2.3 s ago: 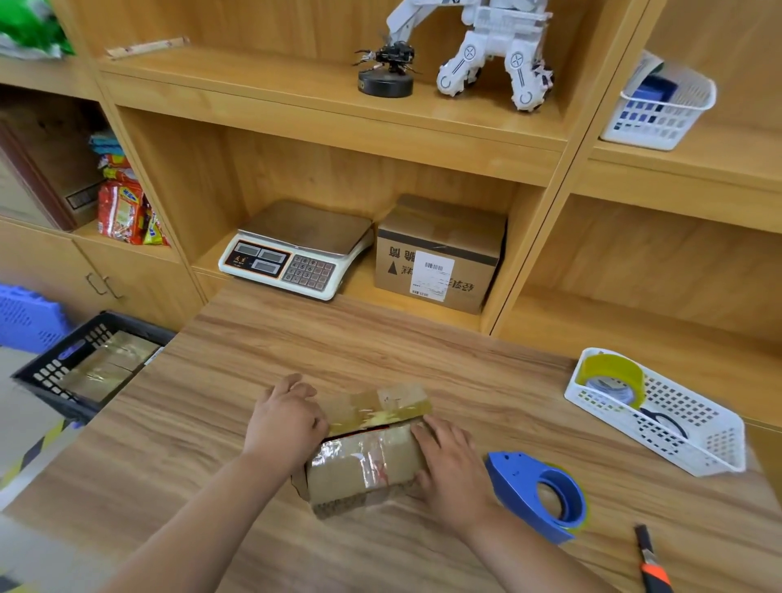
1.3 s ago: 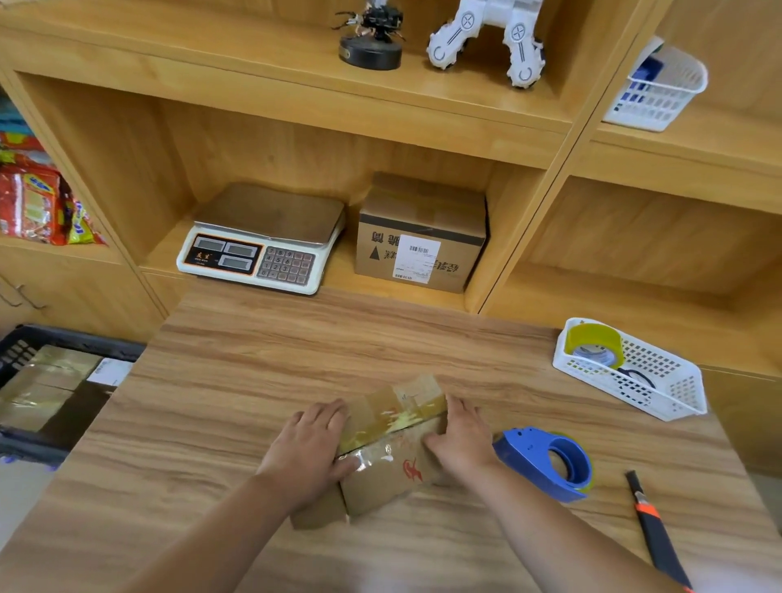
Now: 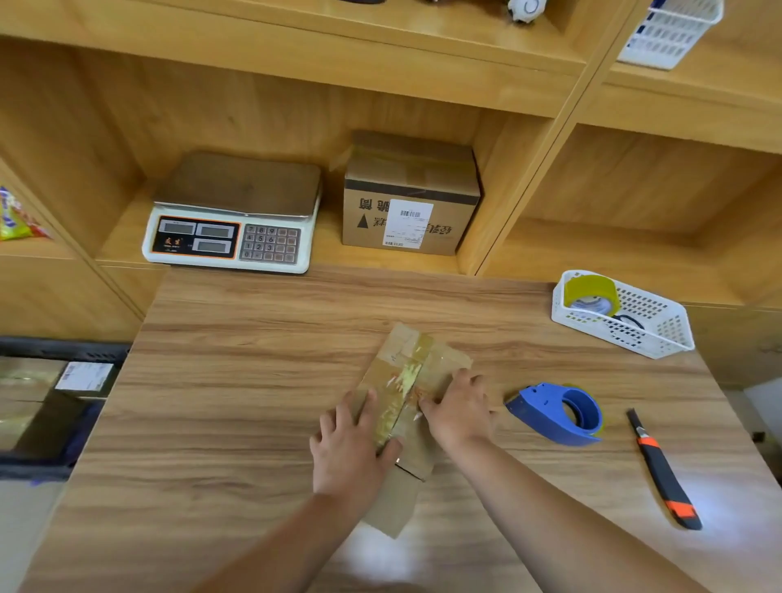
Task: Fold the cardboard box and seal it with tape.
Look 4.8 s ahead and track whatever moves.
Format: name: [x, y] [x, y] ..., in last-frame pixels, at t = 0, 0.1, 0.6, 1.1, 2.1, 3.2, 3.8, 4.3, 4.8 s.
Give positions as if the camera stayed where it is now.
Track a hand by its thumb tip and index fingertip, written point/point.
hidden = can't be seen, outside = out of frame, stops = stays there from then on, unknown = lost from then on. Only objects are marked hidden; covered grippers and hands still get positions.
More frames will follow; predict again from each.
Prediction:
small cardboard box: [403, 410] [408, 407] [426, 410] [420, 424] [423, 407] [426, 403] [452, 409] [476, 435] [476, 435]
blue tape dispenser: [556, 413] [556, 413] [556, 413] [556, 413] [556, 413] [552, 413] [541, 339] [504, 337] [504, 346]
left hand: [398, 433]/[370, 386] [397, 433]/[372, 394] [384, 414]/[382, 388] [380, 409]/[374, 388] [394, 422]/[382, 403] [354, 394]/[360, 375] [428, 360]/[414, 322] [497, 366]/[494, 317] [457, 355]/[491, 333]
right hand: [425, 391]/[453, 376] [419, 385]/[438, 368] [411, 429]/[429, 372] [428, 453]/[411, 390] [450, 414]/[438, 361] [568, 432]/[571, 412] [558, 373]/[570, 360] [528, 387]/[541, 363] [527, 389]/[543, 367]

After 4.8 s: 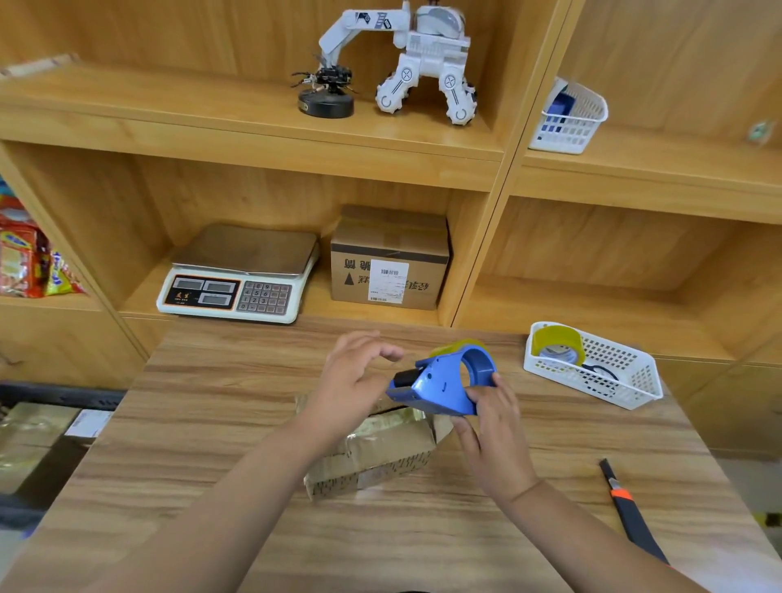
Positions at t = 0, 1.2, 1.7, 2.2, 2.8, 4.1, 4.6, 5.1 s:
blue tape dispenser: [445, 380] [457, 396] [462, 391] [447, 350] [456, 355] [488, 436] [474, 448] [474, 448]
strip of clear tape: hidden [392, 364] [389, 353] hidden hidden [385, 371] [368, 366] [328, 403]
left hand: [380, 377]/[406, 358] [368, 343]/[375, 347] [364, 331]/[367, 340] [396, 346]/[401, 351] [409, 351]/[411, 361] [386, 356]/[397, 351] [348, 364]/[353, 355] [305, 397]/[309, 396]
right hand: [452, 414]/[462, 392] [456, 428]/[470, 374] [460, 419]/[472, 370] [451, 377]/[467, 343] [456, 381]/[470, 346] [501, 448]/[494, 442] [392, 373]/[380, 347] [343, 395]/[347, 404]

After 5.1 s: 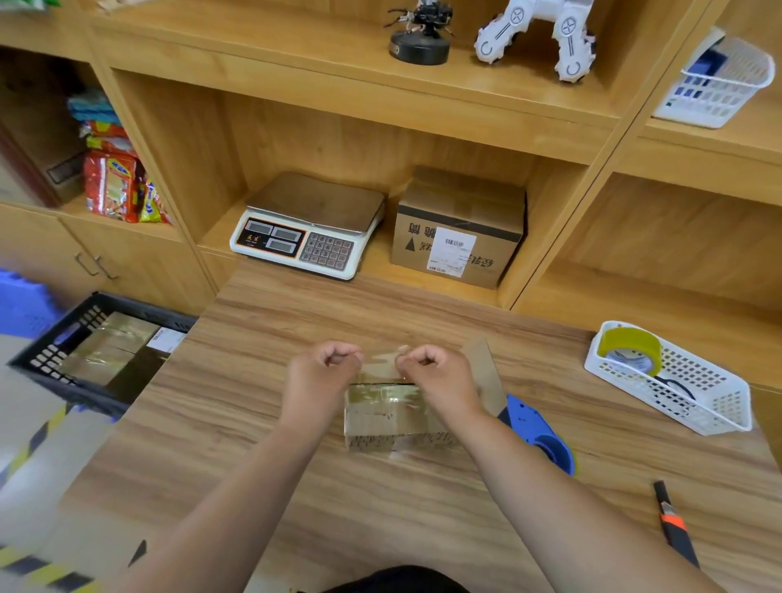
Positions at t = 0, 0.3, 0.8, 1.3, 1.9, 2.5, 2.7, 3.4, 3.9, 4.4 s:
small cardboard box: [401, 406] [406, 390] [406, 389] [407, 388] [406, 388] [406, 387] [406, 387] [406, 390] stops
strip of clear tape: [380, 364] [374, 403] [373, 411] [374, 411] [372, 407] [368, 409] hidden hidden hidden hidden
left hand: [359, 354]/[363, 354] [349, 401]/[354, 407] [350, 410]/[351, 406] [352, 411]/[324, 381] [353, 409]/[331, 385] [343, 420]/[328, 394] [363, 448]/[377, 412] [343, 457]/[353, 407] [330, 480]/[348, 419] [358, 464]/[352, 422]
right hand: [396, 359]/[399, 369] [394, 404]/[399, 420] [395, 407]/[397, 422] [395, 410]/[398, 419] [383, 409]/[394, 419] [382, 413]/[396, 422] [382, 412]/[409, 407] [386, 462]/[405, 411] [385, 461]/[404, 408] [394, 485]/[391, 420]

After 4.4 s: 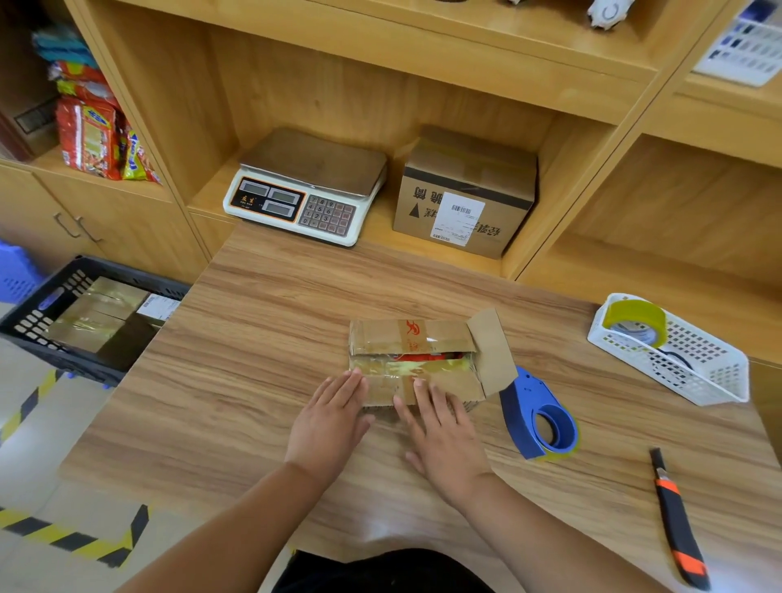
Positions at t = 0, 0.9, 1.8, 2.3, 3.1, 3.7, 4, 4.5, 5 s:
left hand: [367, 433]/[360, 392] [363, 404]/[343, 351] [365, 403]/[364, 371] [368, 404]/[378, 391] [381, 393]/[373, 393] [371, 392]/[347, 397] [361, 391]/[339, 399] [360, 402]/[339, 402] [359, 392]/[334, 341]
right hand: [402, 454]/[400, 391] [384, 411]/[400, 343] [402, 390]/[395, 351] [407, 385]/[388, 394] [385, 385]/[396, 384] [394, 383]/[404, 384] [397, 390]/[403, 383] [392, 391]/[404, 376] [395, 393]/[419, 329]

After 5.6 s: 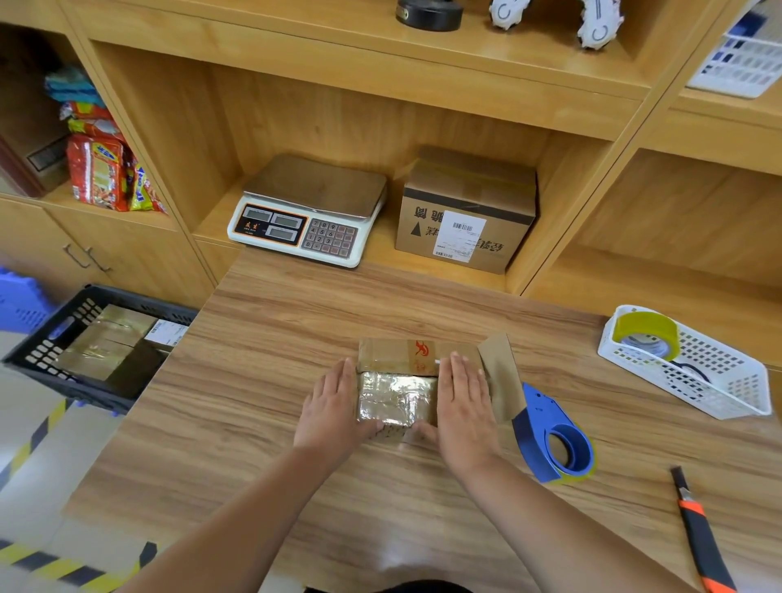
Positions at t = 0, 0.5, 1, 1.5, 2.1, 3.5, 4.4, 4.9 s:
small cardboard box: [418, 385] [422, 380] [425, 381] [423, 393] [410, 391] [406, 397] [408, 407] [398, 409]
left hand: [381, 415]/[345, 350] [380, 415]/[352, 364] [381, 416]/[354, 365] [390, 445]/[368, 433] [390, 428]/[403, 409] [376, 372]/[368, 307] [389, 369]/[397, 364] [338, 342]/[364, 345]
right hand: [408, 423]/[448, 353] [401, 447]/[406, 410] [414, 451]/[416, 408] [464, 418]/[450, 393] [424, 417]/[454, 372] [475, 394]/[468, 382] [458, 397]/[453, 371] [439, 402]/[434, 384]

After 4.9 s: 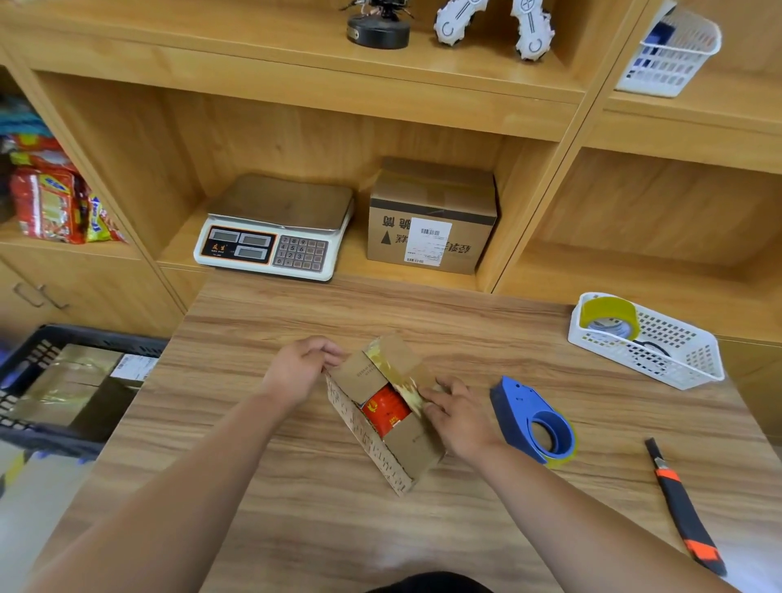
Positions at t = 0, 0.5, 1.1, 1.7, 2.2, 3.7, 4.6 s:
small cardboard box: [385, 413] [388, 423] [392, 414] [388, 413] [398, 412] [405, 409] [387, 422]
blue tape dispenser: [534, 422] [534, 422] [534, 422] [534, 422] [534, 422] [512, 375] [436, 384]
left hand: [319, 354]/[345, 354] [350, 403]/[337, 340] [363, 403]/[364, 362] [369, 409]/[351, 362] [391, 445]/[359, 369] [370, 413]/[351, 372] [357, 370]/[362, 349]
right hand: [424, 401]/[418, 385] [419, 408]/[419, 387] [424, 429]/[435, 376] [408, 436]/[426, 387] [415, 420]/[421, 370] [531, 398]/[527, 375] [448, 353]/[447, 372]

